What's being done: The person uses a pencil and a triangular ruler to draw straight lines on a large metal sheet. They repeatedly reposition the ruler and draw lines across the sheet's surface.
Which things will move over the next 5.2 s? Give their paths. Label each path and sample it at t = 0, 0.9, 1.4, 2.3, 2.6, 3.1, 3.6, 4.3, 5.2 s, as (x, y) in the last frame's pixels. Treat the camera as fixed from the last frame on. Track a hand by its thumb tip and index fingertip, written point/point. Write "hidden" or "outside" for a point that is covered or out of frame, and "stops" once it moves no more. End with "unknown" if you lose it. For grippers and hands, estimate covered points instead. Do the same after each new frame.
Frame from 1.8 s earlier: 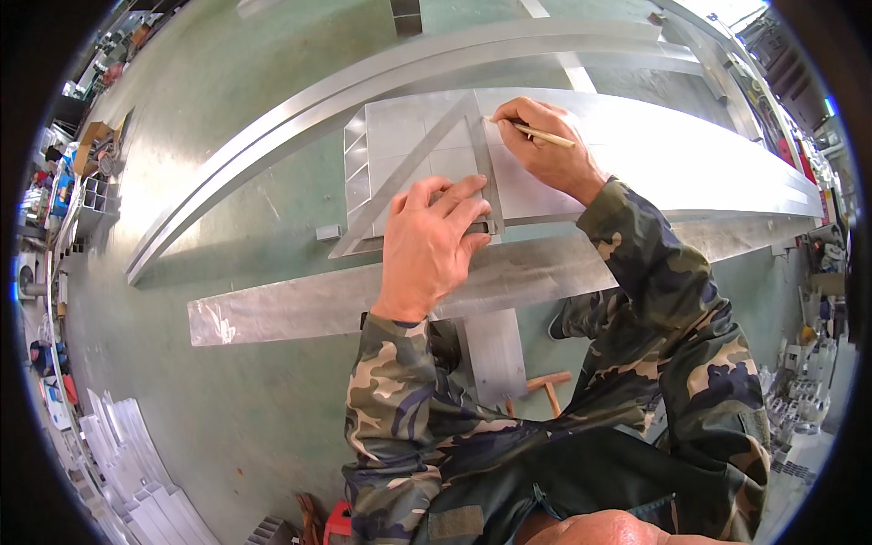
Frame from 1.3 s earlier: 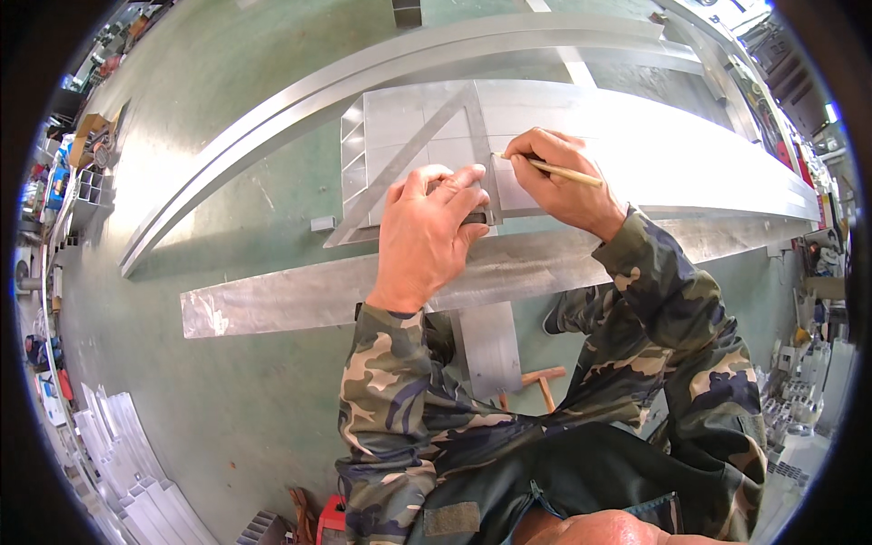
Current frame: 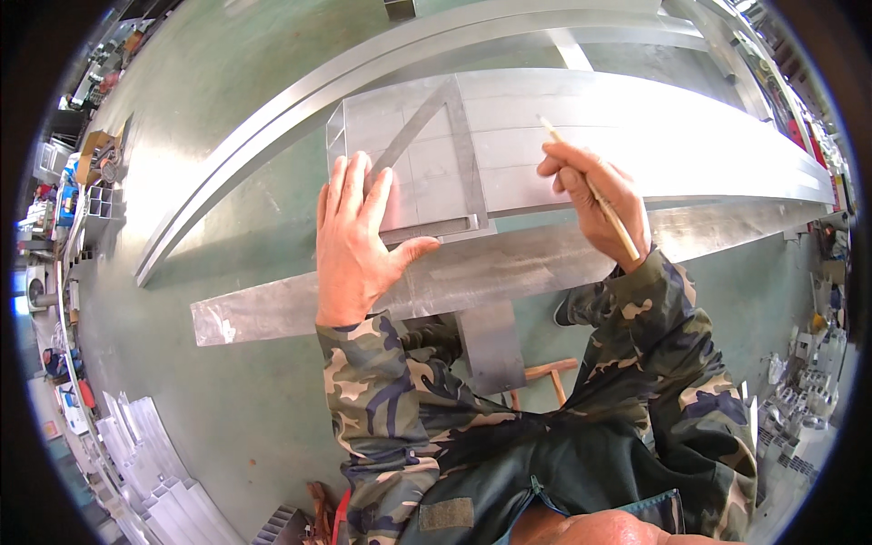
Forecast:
wooden pencil: (593, 188) (553, 176) (552, 175) (552, 178) (549, 178) (549, 176) (585, 90) (558, 76) (587, 126)
metal triangular ruler: (425, 174) (449, 169) (468, 160) stops
left hand: (439, 245)/(380, 169) (458, 240)/(424, 160) (477, 238)/(452, 152) unknown
right hand: (558, 174)/(545, 148) (531, 237)/(529, 138) (529, 232)/(529, 135) (527, 233)/(527, 138) (526, 233)/(525, 138) (527, 240)/(521, 135) (547, 77)/(534, 71) (521, 66)/(516, 62) (550, 119)/(540, 117)

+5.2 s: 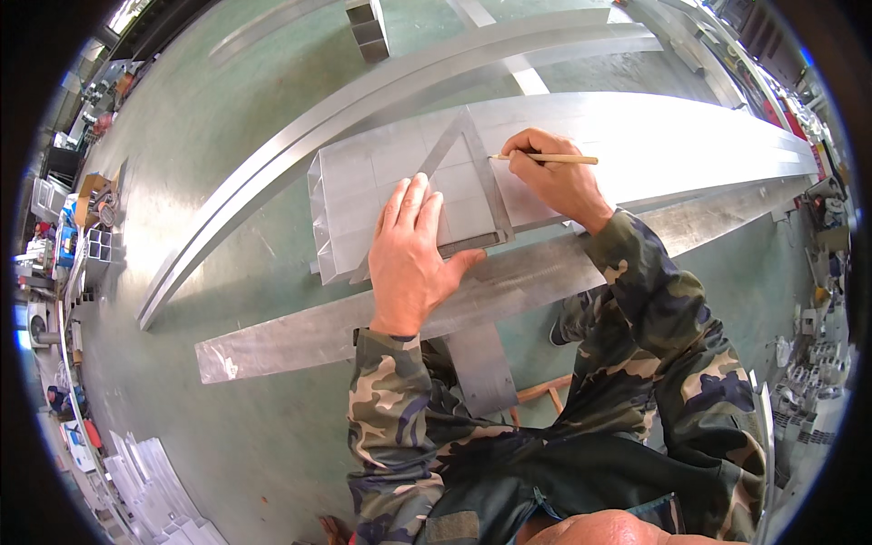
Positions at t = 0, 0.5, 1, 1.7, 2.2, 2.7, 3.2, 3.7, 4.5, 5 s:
wooden pencil: (548, 158) (578, 225) (620, 172) (598, 147) (592, 148) (590, 149) (586, 151) (585, 152) (531, 118) (539, 124)
metal triangular ruler: (450, 198) (448, 197) (448, 198) (459, 189) (461, 191) (460, 190) (456, 192) (458, 192) (472, 190) (475, 189)
left hand: (480, 252)/(433, 196) (470, 253)/(430, 198) (473, 267)/(422, 190) (471, 257)/(437, 184) (482, 255)/(434, 186) (484, 255)/(431, 188) (474, 254)/(430, 188) (478, 255)/(431, 191) (492, 247)/(448, 189) (493, 245)/(453, 189)
right hand: (514, 157)/(507, 155) (539, 219)/(532, 216) (588, 153)/(580, 143) (575, 130)/(567, 124) (567, 130)/(561, 126) (564, 131)/(558, 127) (563, 134)/(557, 129) (561, 134)/(556, 129) (506, 112)/(503, 107) (512, 120)/(508, 117)

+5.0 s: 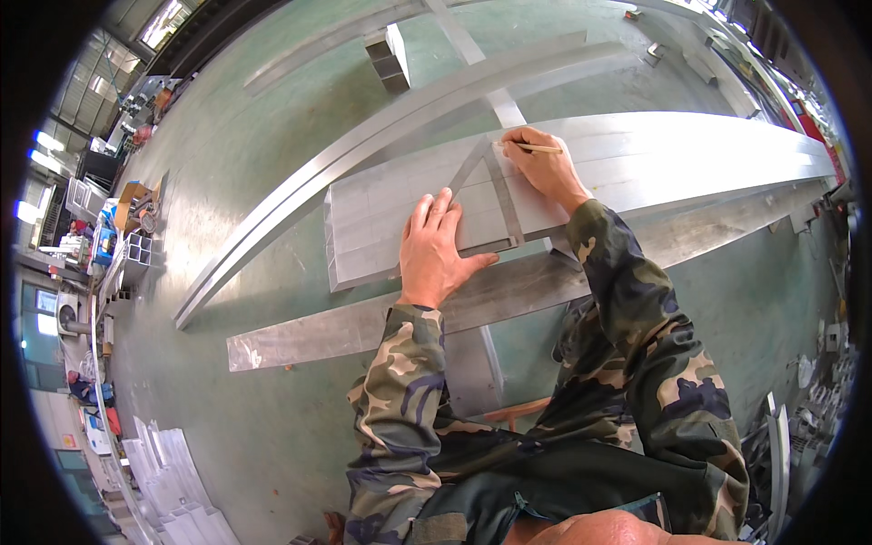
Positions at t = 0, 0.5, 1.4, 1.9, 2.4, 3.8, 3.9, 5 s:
wooden pencil: (531, 147) (550, 181) (618, 176) (603, 163) (595, 163) (592, 163) (593, 163) hidden
metal triangular ruler: (474, 208) (472, 207) (467, 206) (459, 209) (489, 200) (499, 197) stops
left hand: (490, 258)/(455, 208) (491, 252)/(454, 202) (489, 258)/(446, 200) (471, 267)/(437, 208) (497, 256)/(471, 197) (505, 256)/(508, 234) stops
right hand: (506, 145)/(504, 142) (524, 180)/(520, 178) (591, 161)/(581, 150) (582, 148)/(579, 140) (577, 146)/(572, 141) stops

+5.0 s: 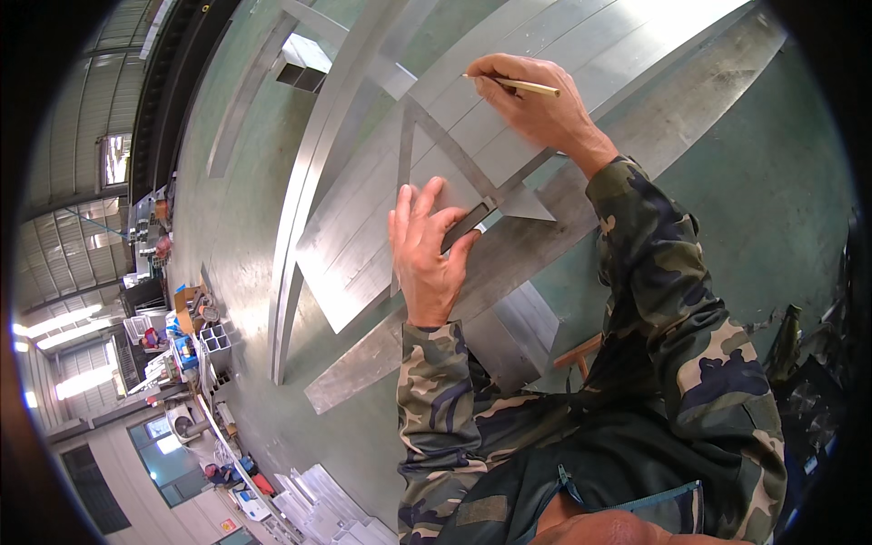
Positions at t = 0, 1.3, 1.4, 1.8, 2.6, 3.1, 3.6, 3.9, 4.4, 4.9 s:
wooden pencil: hidden (489, 81) (471, 79) (468, 74) (509, 104) (574, 153) (575, 43) (576, 50) (562, 47) (555, 47)
metal triangular ruler: (435, 178) (446, 175) (446, 176) (453, 177) (456, 173) (452, 174) (443, 177) (437, 179) (459, 156) (469, 144)
left hand: (471, 235)/(458, 217) (497, 221)/(438, 179) (498, 220)/(439, 180) (500, 217)/(445, 179) (500, 209)/(444, 170) (497, 208)/(442, 171) (491, 226)/(419, 174) (461, 239)/(408, 197) (486, 224)/(476, 179) (501, 216)/(496, 169)

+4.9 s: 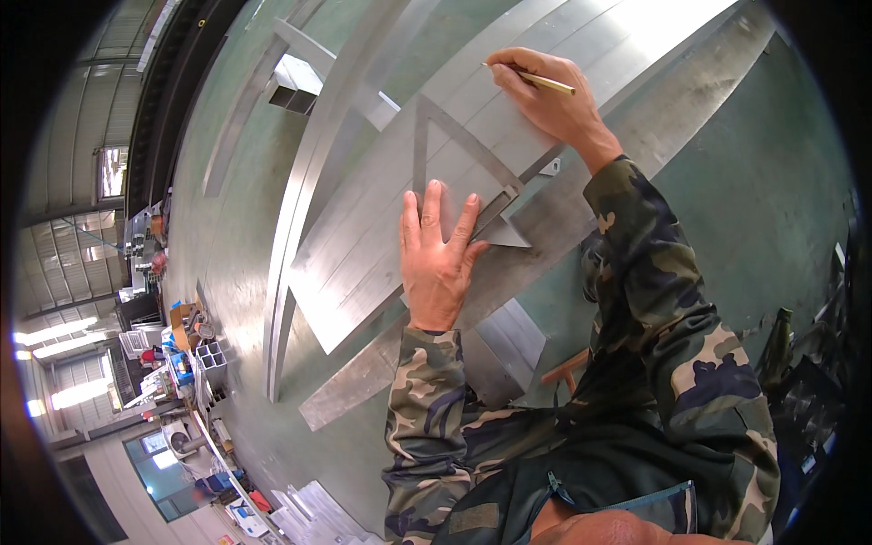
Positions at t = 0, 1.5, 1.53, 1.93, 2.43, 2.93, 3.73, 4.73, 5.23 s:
wooden pencil: (533, 78) (531, 81) (530, 81) (530, 81) (528, 80) (473, 72) (475, 75) (542, 128) (586, 153)
right hand: (498, 69)/(492, 62) (495, 70)/(489, 65) (495, 70)/(489, 65) (495, 70)/(490, 66) (490, 73)/(486, 68) (443, 83)/(441, 79) (446, 89)/(443, 86) (509, 140)/(504, 139) (547, 166)/(539, 166)

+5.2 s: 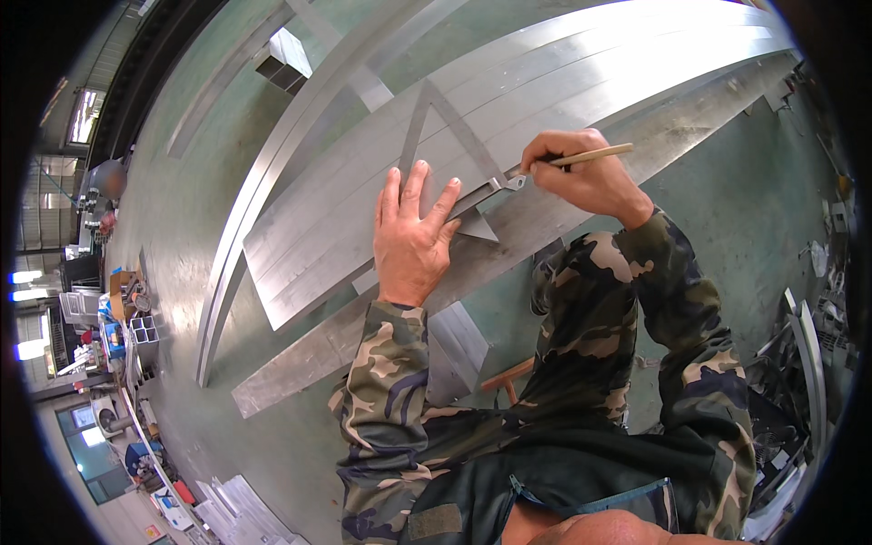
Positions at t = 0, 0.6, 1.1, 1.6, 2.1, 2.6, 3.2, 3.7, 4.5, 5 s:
wooden pencil: (575, 159) (606, 83) (582, 84) (581, 85) (578, 86) (576, 87) (575, 87) (574, 88) (572, 87) (496, 55)
metal triangular ruler: (440, 161) (433, 164) (455, 146) stops
left hand: (451, 220)/(458, 181) (441, 227)/(454, 192) (462, 213)/(474, 176) (462, 210)/(475, 175) (463, 211)/(473, 174) (463, 212)/(474, 175) (463, 212)/(473, 176) (461, 213)/(472, 176) (461, 213)/(470, 178) (470, 211)/(474, 178)
right hand: (537, 165)/(529, 164) (577, 62)/(567, 57) (551, 64)/(545, 58) (548, 65)/(542, 59) (546, 65)/(540, 59) (545, 67)/(539, 61) (544, 67)/(538, 61) (543, 67)/(538, 63) (537, 68)/(530, 63) (466, 58)/(463, 59)

